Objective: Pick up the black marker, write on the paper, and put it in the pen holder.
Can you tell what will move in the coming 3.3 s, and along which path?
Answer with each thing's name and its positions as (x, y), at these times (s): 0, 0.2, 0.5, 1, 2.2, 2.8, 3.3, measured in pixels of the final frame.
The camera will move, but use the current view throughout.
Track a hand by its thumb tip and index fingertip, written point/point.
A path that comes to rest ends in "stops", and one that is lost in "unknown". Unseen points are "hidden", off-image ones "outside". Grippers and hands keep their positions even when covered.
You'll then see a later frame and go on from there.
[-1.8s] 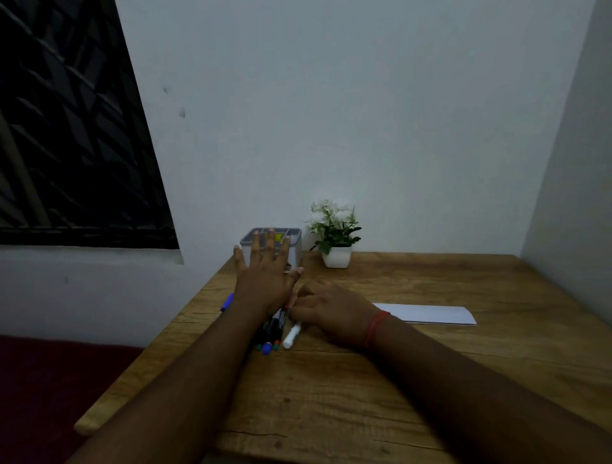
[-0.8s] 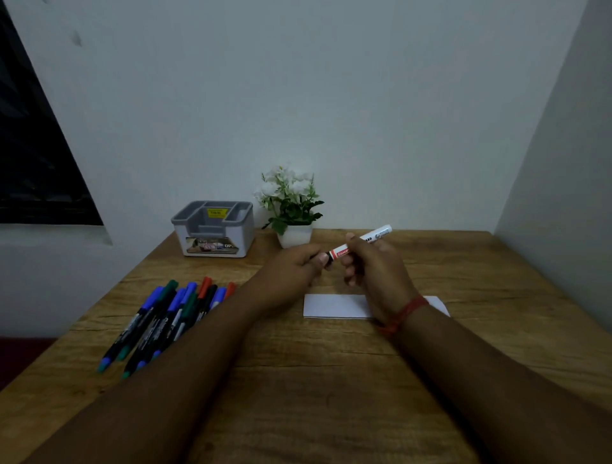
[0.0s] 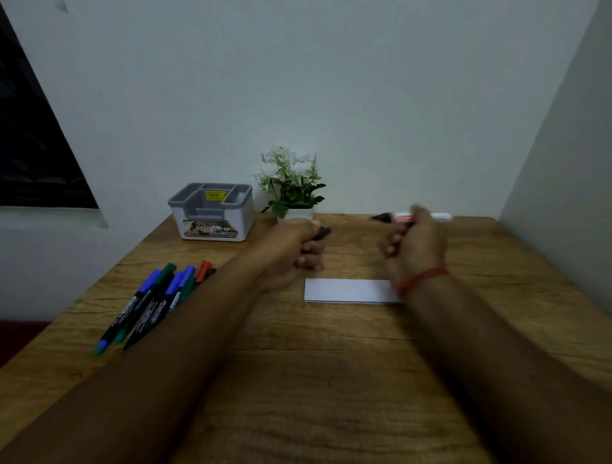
white-barrelled black marker: (411, 218) (434, 210) (355, 242) (331, 288) (375, 287) (366, 294) (376, 332)
black marker cap: (321, 234) (314, 243) (306, 253) (302, 259) stops
folded white paper strip: (368, 291) (368, 291) (368, 291) (368, 301) (354, 344) stops
left hand: (313, 220)/(322, 230) (300, 225)/(301, 230) (313, 255)/(311, 247) (310, 263)/(305, 250) (318, 332)/(323, 290) stops
right hand: (417, 207)/(407, 213) (437, 201)/(432, 210) (359, 252)/(336, 242) (320, 317)/(311, 298) (398, 256)/(357, 279) (386, 258)/(349, 309) (324, 344)/(322, 334)

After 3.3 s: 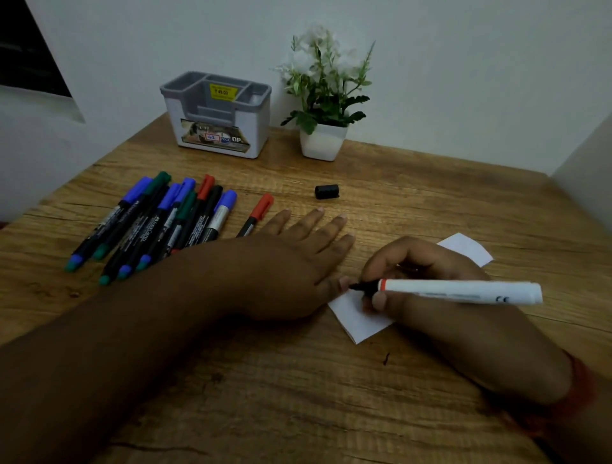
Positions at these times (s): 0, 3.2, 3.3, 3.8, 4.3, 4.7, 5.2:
white-barrelled black marker: (447, 291) (460, 266) (479, 253) (499, 240) (487, 220) (483, 167) (472, 172)
black marker cap: (327, 191) (327, 191) (327, 191) (327, 191) (331, 193) (337, 176) (365, 188)
left hand: (347, 280)/(355, 234) (348, 280)/(357, 234) (346, 281)/(354, 236) (346, 229)/(348, 194) (338, 198)/(329, 190) (347, 180)/(347, 167) (378, 194)/(381, 179)
right hand: (366, 295)/(368, 283) (381, 269)/(393, 273) (397, 245)/(410, 251) (424, 227)/(434, 217) (437, 211)/(433, 200) (471, 137)/(452, 161) (457, 148)/(431, 173)

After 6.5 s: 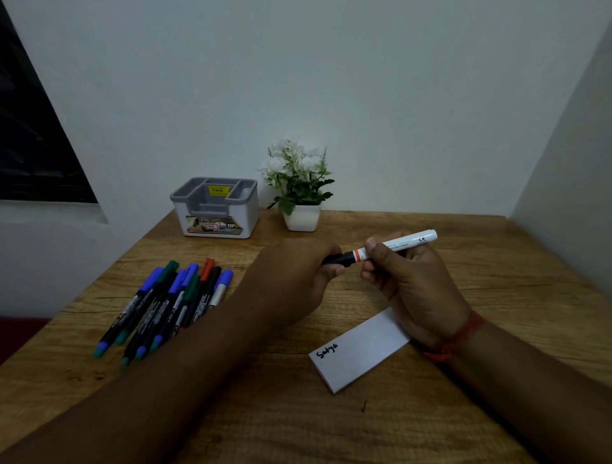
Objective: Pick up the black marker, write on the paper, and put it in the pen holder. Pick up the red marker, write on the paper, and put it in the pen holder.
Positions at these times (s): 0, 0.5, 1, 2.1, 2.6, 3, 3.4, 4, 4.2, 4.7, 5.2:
white-barrelled black marker: (388, 247) (388, 244) (326, 219) (245, 179) stops
black marker cap: (338, 260) (341, 260) (320, 260) hidden (238, 162) stops
red marker with black barrel: (241, 303) (241, 303) (241, 303) (241, 303) (241, 303) (228, 324) (336, 260) (374, 240) (392, 245) (459, 227) (399, 236)
red marker cap: (255, 279) (255, 279) (255, 279) (255, 279) (255, 279) (264, 274) (315, 235) (326, 250) (341, 256) (316, 234) (333, 276)
left hand: (343, 264)/(343, 259) (349, 264)/(350, 258) (271, 233)/(259, 192) (204, 234)/(192, 196) (226, 238)/(220, 236) (271, 266)/(248, 277) (312, 217)/(315, 243) (324, 249)/(326, 251) (345, 258)/(347, 263) (309, 236)/(313, 241) (340, 280)/(330, 261)
right hand: (371, 242)/(371, 244) (361, 248)/(356, 251) (307, 227)/(311, 226) (237, 167)/(241, 161) (257, 195)/(253, 169) (342, 274)/(336, 247) (334, 273)/(333, 259) (380, 230)/(372, 233) (351, 249)/(343, 252) (451, 212)/(447, 221) (383, 228)/(370, 229)

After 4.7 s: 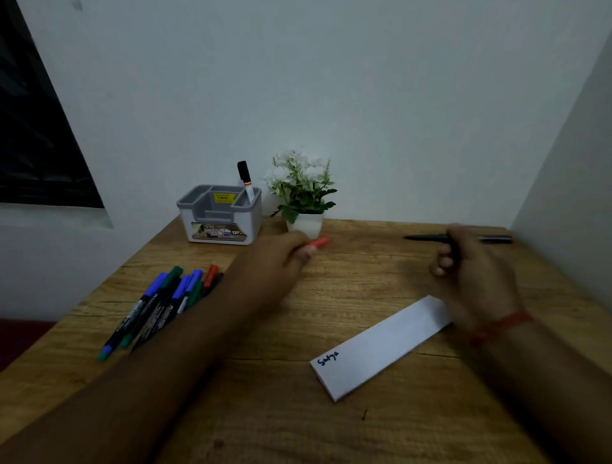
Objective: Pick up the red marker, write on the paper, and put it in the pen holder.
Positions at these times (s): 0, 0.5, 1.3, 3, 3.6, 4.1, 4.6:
red marker with black barrel: (459, 239) (400, 247) (427, 317) (418, 333) (420, 331) (420, 331) (425, 330)
red marker cap: (318, 243) (334, 285) stops
left hand: (311, 245)/(315, 250) (341, 289)/(331, 270) (344, 340)/(327, 268) unknown
right hand: (451, 224)/(447, 233) (384, 239)/(371, 240) (371, 311)/(374, 312) (352, 350)/(359, 350) (355, 345)/(365, 346) (362, 347)/(367, 343) (368, 344)/(374, 340)

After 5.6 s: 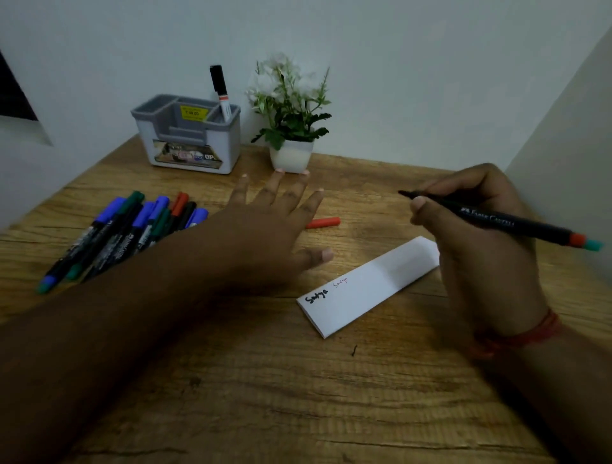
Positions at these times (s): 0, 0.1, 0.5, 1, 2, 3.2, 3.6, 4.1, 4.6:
red marker with black barrel: (499, 221) (481, 200) (429, 182) (432, 184) (407, 198) (220, 61) (227, 101) stops
red marker cap: (323, 223) (323, 223) (326, 221) (337, 202) (351, 206) hidden hidden (234, 80) (234, 80)
blue permanent marker: (194, 222) (194, 222) (194, 222) (194, 222) (194, 222) (194, 222) (194, 222) (194, 222) (176, 264)
blue marker cap: (198, 216) (198, 216) (198, 216) (198, 216) (198, 216) (198, 216) (198, 216) (198, 216) (244, 209)
left hand: (331, 252)/(321, 188) (325, 237)/(319, 175) (326, 221)/(317, 219) (333, 203)/(335, 198) (344, 205)/(347, 214) (187, 141)/(151, 93) (198, 141)/(166, 93) (197, 139)/(164, 88) (203, 139)/(167, 88)
right hand: (415, 202)/(433, 191) (408, 188)/(419, 177) (396, 172)/(404, 176) (412, 162)/(403, 183) (374, 194)/(383, 203) (215, 43)/(230, 43) (213, 73)/(223, 63) (201, 2)/outside (197, 236)/(174, 234)

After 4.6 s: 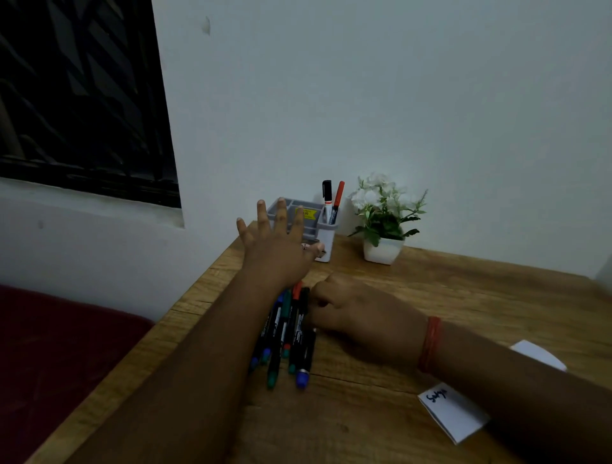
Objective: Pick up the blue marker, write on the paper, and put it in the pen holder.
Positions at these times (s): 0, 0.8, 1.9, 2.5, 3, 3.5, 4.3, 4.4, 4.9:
blue permanent marker: (307, 349) (499, 290) (550, 287) (594, 278) (556, 360) (550, 370) stops
blue marker cap: (359, 302) (442, 301) (420, 323) (426, 336) stops
left hand: (322, 241)/(298, 202) (444, 305)/(447, 288) (427, 323)/(416, 322) (452, 357)/(426, 287) (451, 378)/(426, 299) stops
right hand: (321, 324)/(302, 320) (481, 295)/(479, 285) (524, 279)/(517, 281) (552, 267)/(552, 269) (493, 362)/(497, 362) (488, 374)/(496, 373) (487, 375)/(496, 376) (485, 376)/(497, 378) (488, 372)/(497, 373)

